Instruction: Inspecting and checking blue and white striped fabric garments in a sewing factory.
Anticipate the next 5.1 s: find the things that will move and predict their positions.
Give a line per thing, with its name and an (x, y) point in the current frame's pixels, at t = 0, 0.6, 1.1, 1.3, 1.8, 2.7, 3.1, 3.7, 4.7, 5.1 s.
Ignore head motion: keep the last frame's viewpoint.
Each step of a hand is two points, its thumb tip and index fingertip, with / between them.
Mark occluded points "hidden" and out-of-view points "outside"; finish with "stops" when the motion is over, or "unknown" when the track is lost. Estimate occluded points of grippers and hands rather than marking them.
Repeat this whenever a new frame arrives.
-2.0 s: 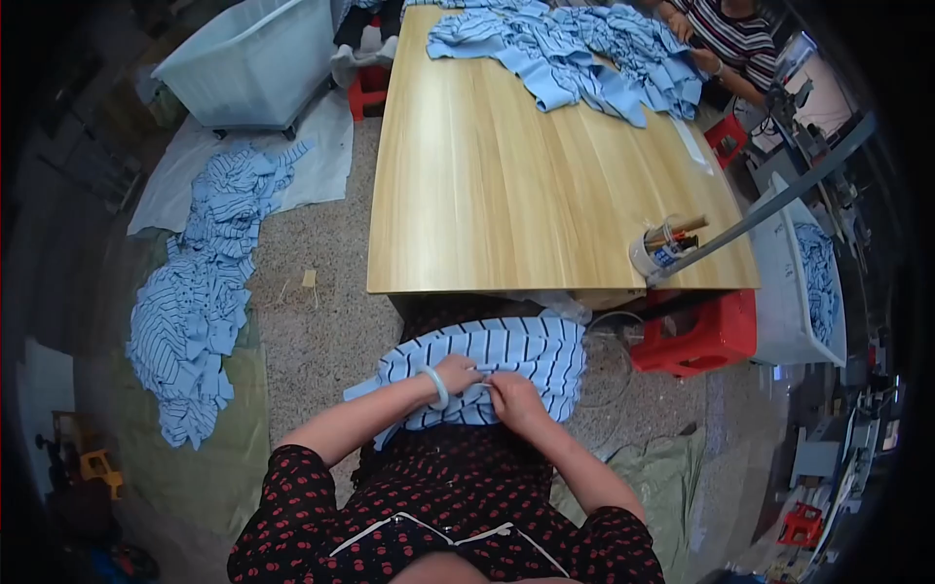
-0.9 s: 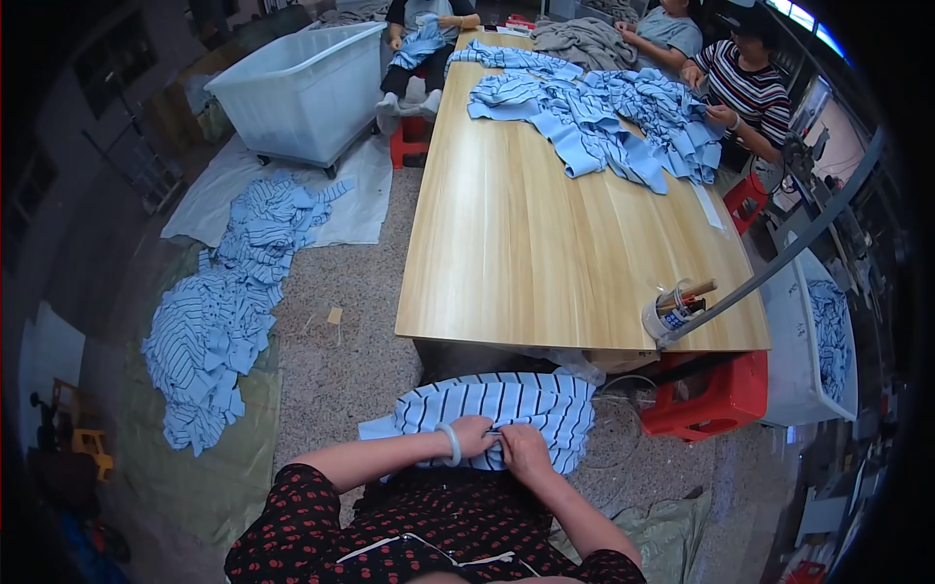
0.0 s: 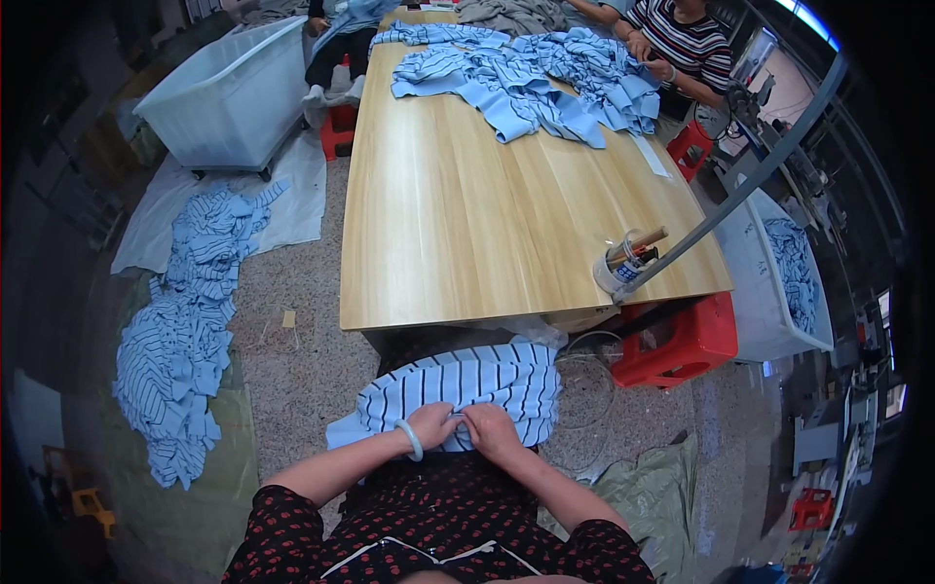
left hand: (459, 421)/(448, 420) (451, 415)/(448, 417) (453, 421)/(451, 419) (452, 413)/(449, 413) (448, 423)/(444, 425) (480, 426)/(480, 420) (484, 415)/(474, 414) (484, 415)/(478, 416) (481, 421)/(475, 420) (480, 411)/(477, 410)
right hand: (466, 419)/(467, 417) (466, 414)/(470, 418) (473, 424)/(473, 423) (473, 413)/(473, 412) (468, 421)/(469, 419) (499, 427)/(495, 421) (494, 427)/(490, 420) (495, 424)/(488, 417) (493, 425)/(487, 417) (493, 417)/(487, 408)

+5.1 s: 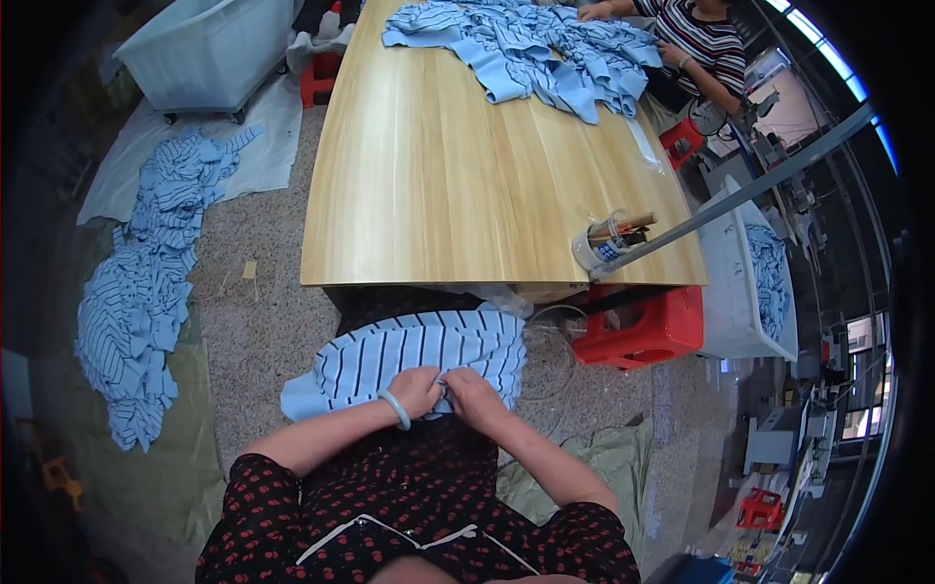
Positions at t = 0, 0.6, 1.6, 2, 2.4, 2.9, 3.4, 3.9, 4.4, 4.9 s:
light blue striped shirt: (421, 356) (418, 362) (417, 363) (415, 366) (422, 363) (273, 338) (40, 233) hidden hidden hidden
light blue striped shirt: (504, 61) (504, 61) (504, 61) (504, 61) (504, 61) (504, 61) (504, 61) (505, 55) (478, 63) (440, 92)
light blue striped shirt: (562, 83) (562, 83) (562, 83) (562, 83) (562, 83) (562, 83) (562, 83) (562, 83) (548, 94) (519, 152)
left hand: (438, 385)/(434, 384) (436, 380)/(429, 384) (436, 390)/(435, 397) (440, 394)/(435, 401) (434, 405)/(436, 377) (109, 303)/(121, 289) (215, 178)/(193, 152) (356, 183)/(331, 153) (357, 177)/(334, 150) (356, 167)/(331, 136)
right hand: (451, 393)/(445, 383) (452, 388)/(445, 376) (455, 386)/(451, 377) (453, 388)/(450, 377) (458, 399)/(455, 387) (425, 315)/(420, 307) (449, 206)/(460, 188) (484, 115)/(502, 97) (475, 150)/(471, 149) (444, 258)/(436, 257)

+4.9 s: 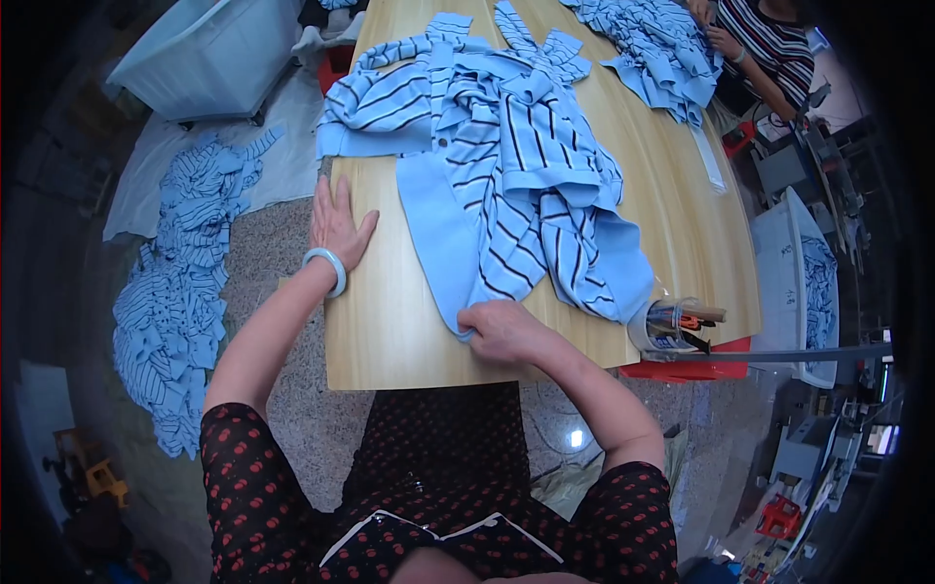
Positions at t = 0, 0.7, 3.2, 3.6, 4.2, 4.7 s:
light blue striped shirt: (460, 182) (452, 230) (578, 323) (665, 523) (416, 432) (420, 520)
light blue striped shirt: (573, 204) (574, 240) (574, 240) (574, 240) (574, 240) (402, 197)
left hand: (373, 211)/(339, 175) (339, 138)/(348, 123) unknown
right hand: (479, 334)/(471, 328) (460, 309)/(478, 251) unknown

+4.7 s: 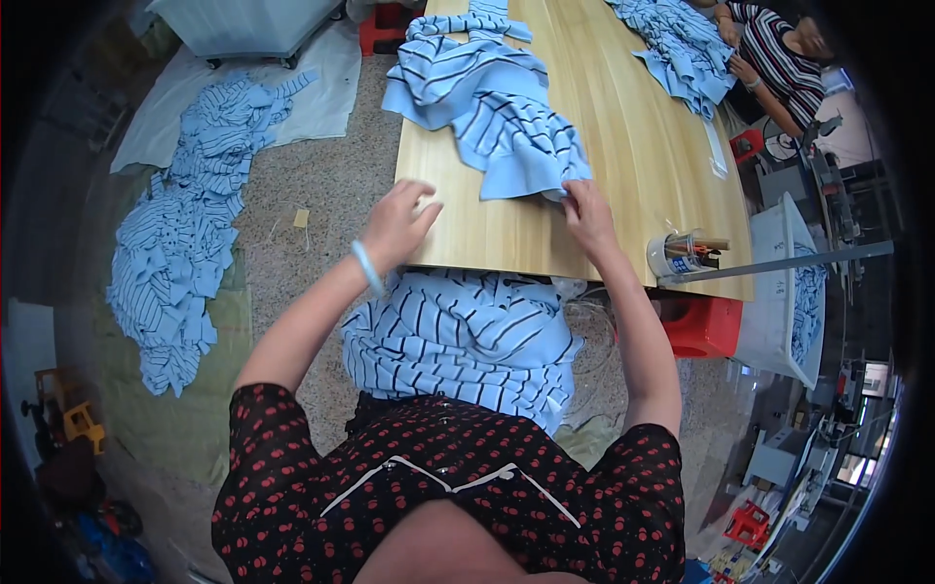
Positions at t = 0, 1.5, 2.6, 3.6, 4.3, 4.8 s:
light blue striped shirt: (489, 109) (517, 401) (498, 360) (461, 369) stops
left hand: (434, 205)/(426, 193) (365, 337)/(375, 334) (419, 315)/(411, 301) (437, 291)/(426, 303) (437, 329)/(431, 335) (431, 329)/(435, 334)
right hand: (574, 197)/(570, 185) (636, 329)/(632, 306) (668, 328)/(671, 321) (437, 376)/(434, 370) (447, 346)/(442, 338) (447, 337)/(442, 326)

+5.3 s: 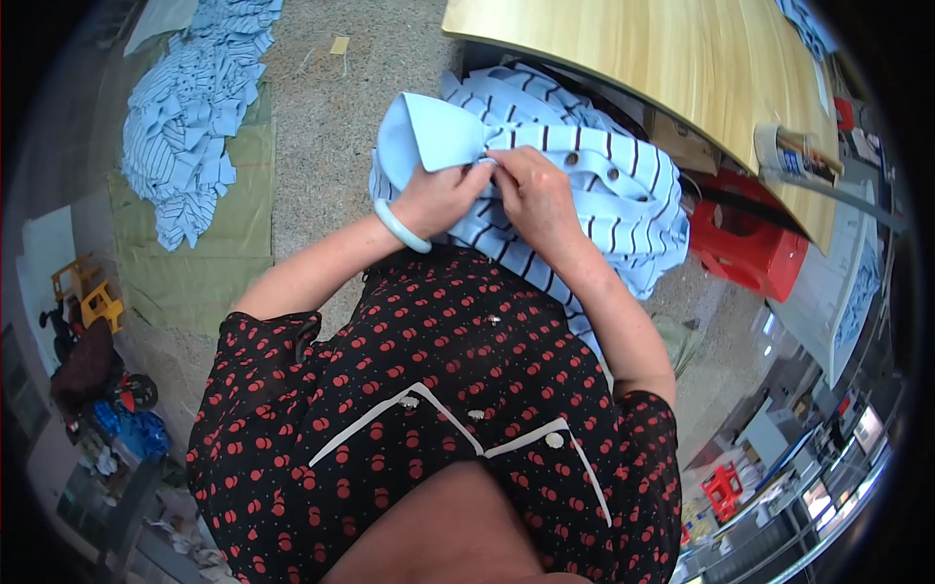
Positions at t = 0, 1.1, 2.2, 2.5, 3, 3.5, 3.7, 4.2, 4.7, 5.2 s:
light blue striped shirt: (573, 182) (580, 196) (576, 197) (577, 197) (575, 196) (578, 196) (579, 197) (579, 195) (585, 199) (568, 181)
left hand: (491, 174)/(486, 176) (492, 182)/(488, 181) (488, 162)/(478, 167) (484, 167)/(473, 169) (486, 165)/(481, 180) (490, 189)/(485, 183) (491, 187)/(484, 185) (484, 174)/(477, 177) (463, 190)/(460, 183) (527, 179)/(519, 157)
right hand: (505, 172)/(497, 157) (508, 181)/(507, 170) (504, 188)/(498, 175) (504, 189)/(501, 178) (504, 181)/(501, 166) (506, 185)/(501, 171) (507, 186)/(502, 172) (509, 177)/(503, 166) (504, 195)/(505, 182) (539, 213)/(542, 207)

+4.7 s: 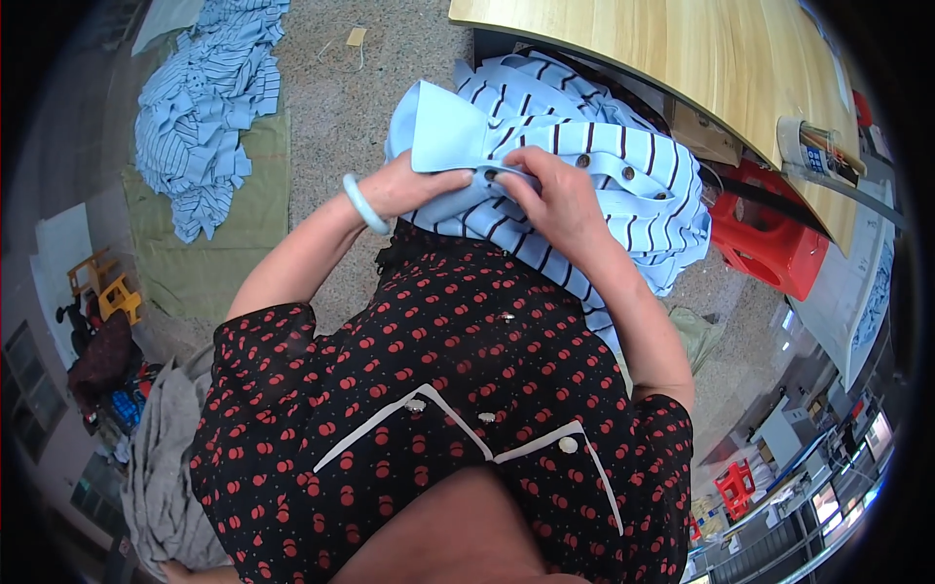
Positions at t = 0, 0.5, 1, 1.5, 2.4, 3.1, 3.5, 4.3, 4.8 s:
light blue striped shirt: (596, 184) (578, 165) (583, 162) (550, 189) (539, 170) (551, 167) (545, 167) (552, 190) (570, 186)
left hand: (468, 178)/(466, 170) (536, 164)/(526, 142) (535, 162)/(531, 146) (565, 188)/(547, 164) (540, 162)/(521, 167) (526, 171)/(524, 160) (525, 163)/(521, 157) (491, 173)/(490, 160) (550, 176)/(554, 160)
right hand: (511, 182)/(512, 168) (549, 199)/(551, 193) (551, 189)/(549, 178) (567, 190)/(561, 183) (550, 177)/(546, 163) (550, 176)/(547, 163) (552, 179)/(545, 162) (576, 216)/(581, 201) (560, 216)/(569, 206)

